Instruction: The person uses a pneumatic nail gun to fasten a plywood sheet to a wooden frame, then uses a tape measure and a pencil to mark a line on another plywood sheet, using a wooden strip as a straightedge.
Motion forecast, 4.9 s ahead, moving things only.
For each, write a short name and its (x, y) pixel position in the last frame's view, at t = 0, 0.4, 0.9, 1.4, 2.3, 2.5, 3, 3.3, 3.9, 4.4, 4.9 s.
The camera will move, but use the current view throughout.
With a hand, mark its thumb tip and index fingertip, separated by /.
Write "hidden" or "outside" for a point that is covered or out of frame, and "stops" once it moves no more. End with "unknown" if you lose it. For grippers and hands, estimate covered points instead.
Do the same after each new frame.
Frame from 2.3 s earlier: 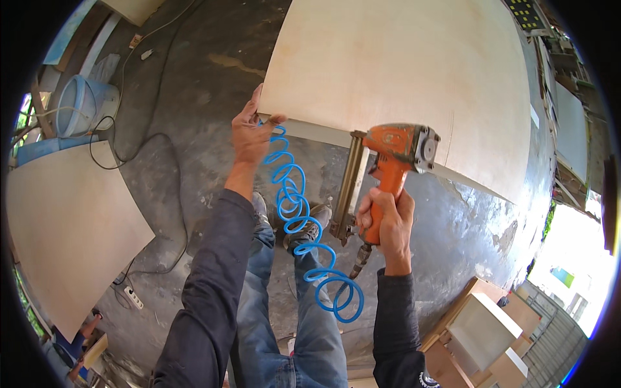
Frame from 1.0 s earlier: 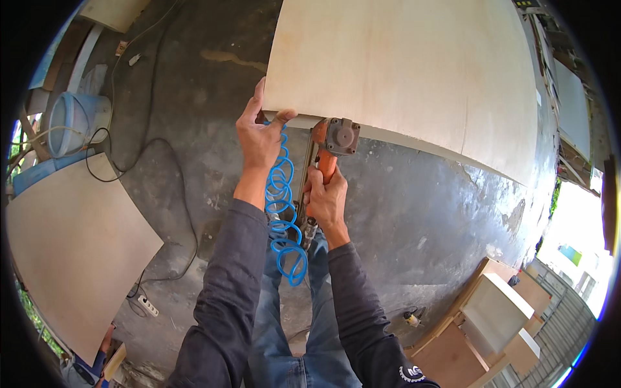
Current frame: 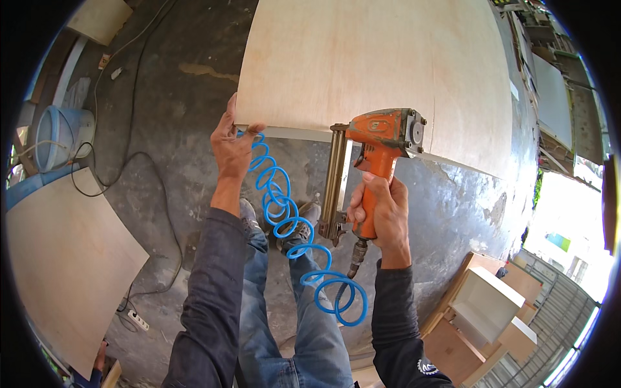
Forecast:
orange pneumatic nail gun: (376, 158) (377, 159) (375, 158) (351, 155) (335, 150) (332, 151) (297, 141) (290, 139) (292, 140) (298, 142) (322, 145)
blue coiled air hose: (291, 225) (292, 225) (290, 225) (280, 225) (272, 222) (271, 223) (267, 241) (265, 242) (264, 241) (265, 240) (268, 225)
left hand: (263, 123)/(241, 93) (263, 123)/(241, 93) (269, 123)/(243, 93) (263, 126)/(243, 93) (271, 124)/(244, 94) (272, 124)/(245, 94) (269, 121)/(245, 95) (266, 117)/(245, 95) (268, 118)/(242, 94) (268, 119)/(243, 94) (264, 136)/(245, 98)
right hand: (371, 173)/(358, 170) (371, 173)/(360, 173) (369, 173)/(357, 179) (343, 173)/(330, 170) (322, 171)/(314, 164) (319, 171)/(311, 166) (287, 166)/(284, 169) (281, 165)/(277, 166) (283, 163)/(281, 169) (287, 163)/(285, 169) (308, 166)/(305, 171)

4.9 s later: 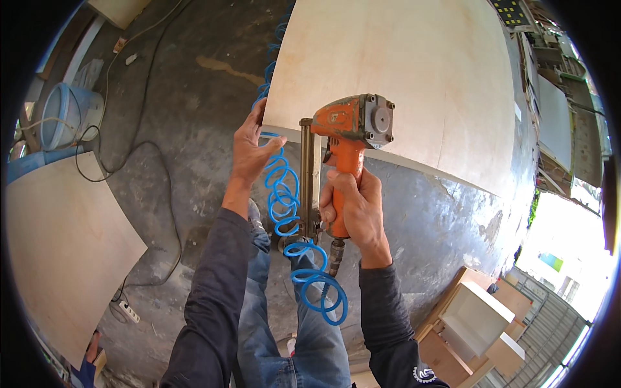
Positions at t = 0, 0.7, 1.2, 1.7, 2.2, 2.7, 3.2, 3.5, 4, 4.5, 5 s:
orange pneumatic nail gun: (346, 153) (348, 195) (302, 233) (245, 91) outside outside outside outside outside (169, 13) (158, 37)
blue coiled air hose: (289, 225) (274, 215) (192, 86) (163, 48) outside outside outside outside outside outside outside
left hand: (286, 138)/(270, 99) (206, 252)/(200, 243) (139, 251)/(149, 243) (96, 43)/(107, 42) unknown
right hand: (333, 172)/(328, 177) (331, 216)/(329, 224) (283, 213)/(272, 211) (210, 84)/(208, 91) outside outside outside outside outside outside/(169, 9) (156, 18)/(153, 22)

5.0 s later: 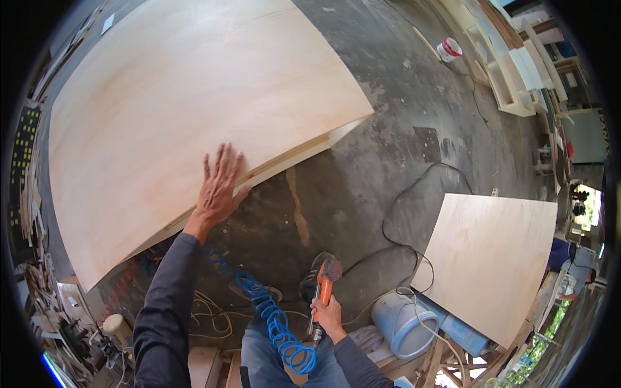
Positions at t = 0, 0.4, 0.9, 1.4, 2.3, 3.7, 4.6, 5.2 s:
orange pneumatic nail gun: (326, 281) (362, 263) (405, 158) (395, 128) (384, 119) (341, 135) (334, 189) (304, 164)
blue coiled air hose: (274, 325) (309, 313) (349, 248) (355, 238) (348, 234) (328, 236) (298, 292) (282, 270)
left hand: (248, 185)/(238, 150) (291, 153)/(299, 125) (271, 150)/(296, 126) (269, 149)/(292, 125) (274, 151)/(296, 125) (276, 150)/(287, 121) (215, 185)/(228, 151) (216, 185)/(228, 154)
right hand: (315, 300)/(318, 301) (353, 279)/(354, 280) (399, 180)/(390, 171) (392, 147)/(383, 142) (380, 139)/(374, 136) (341, 163)/(335, 160) (329, 218)/(322, 206) (301, 193)/(296, 184)

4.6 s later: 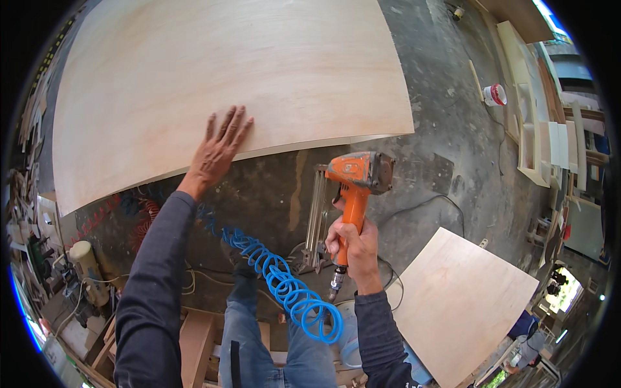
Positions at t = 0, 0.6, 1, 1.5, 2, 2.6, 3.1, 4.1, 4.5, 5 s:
orange pneumatic nail gun: (353, 196) (334, 161) (334, 160) (325, 142) (278, 168) (280, 150) (290, 190) (229, 178) (229, 179) (224, 158)
blue coiled air hose: (283, 286) (275, 259) (275, 264) (272, 245) (250, 267) (243, 257) (239, 272) (203, 271) (199, 275) (199, 259)
right hand: (340, 223)/(334, 207) (321, 189)/(317, 177) (320, 188)/(316, 177) (311, 171)/(310, 160) (266, 201)/(266, 190) (266, 182)/(267, 170) (273, 221)/(276, 206) (216, 211)/(222, 193) (214, 210)/(220, 194) (210, 192)/(217, 176)

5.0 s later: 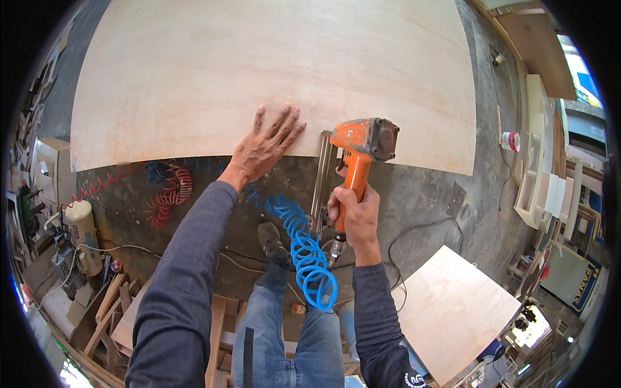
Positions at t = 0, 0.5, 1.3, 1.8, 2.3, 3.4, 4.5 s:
orange pneumatic nail gun: (357, 161) (332, 222) (362, 236) (381, 221) (313, 205) (307, 170) (261, 178)
blue coiled air hose: (306, 252) (280, 283) (309, 283) (325, 260) (271, 274) (267, 257) (229, 272)
left hand: (278, 144)/(304, 121) (270, 149)/(304, 122) (319, 179)/(320, 147) (191, 169)/(209, 164) (185, 158)/(222, 161) (192, 159)/(231, 160) (189, 139)/(196, 140)
right hand: (339, 190)/(338, 174) (315, 250)/(315, 229) (349, 261)/(344, 264) (368, 245)/(363, 239) (296, 233)/(299, 229) (287, 198)/(295, 180) (246, 210)/(253, 187)

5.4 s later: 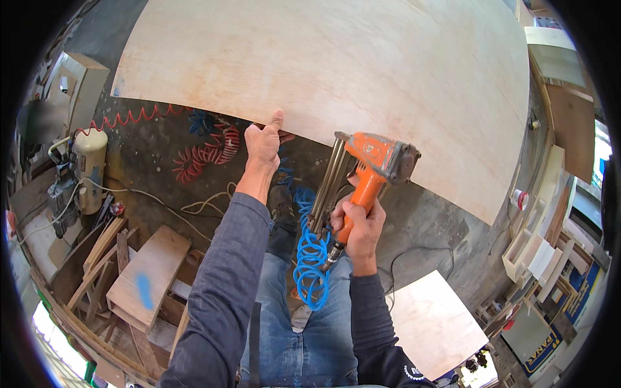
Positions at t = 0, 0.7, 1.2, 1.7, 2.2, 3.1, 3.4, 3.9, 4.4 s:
orange pneumatic nail gun: (370, 176) (335, 167) (346, 151) (386, 215) (401, 232) (375, 206) (332, 182) (300, 151) (300, 147)
blue coiled air hose: (311, 258) (293, 260) (292, 248) (316, 272) (334, 275) (306, 263) (249, 259) (245, 255) (243, 252)
left hand: (281, 110)/(283, 114) (276, 108)/(275, 114) (275, 109)/(274, 114) (313, 124)/(315, 123) (329, 114)/(316, 113) (240, 105)/(240, 107) (258, 101)/(256, 106) stops
right hand: (348, 201)/(351, 179) (317, 198)/(320, 176) (324, 179)/(328, 159) (366, 238)/(365, 224) (387, 250)/(380, 248) (358, 233)/(360, 203) (312, 207)/(319, 180) (277, 181)/(285, 161) (277, 178)/(285, 161)

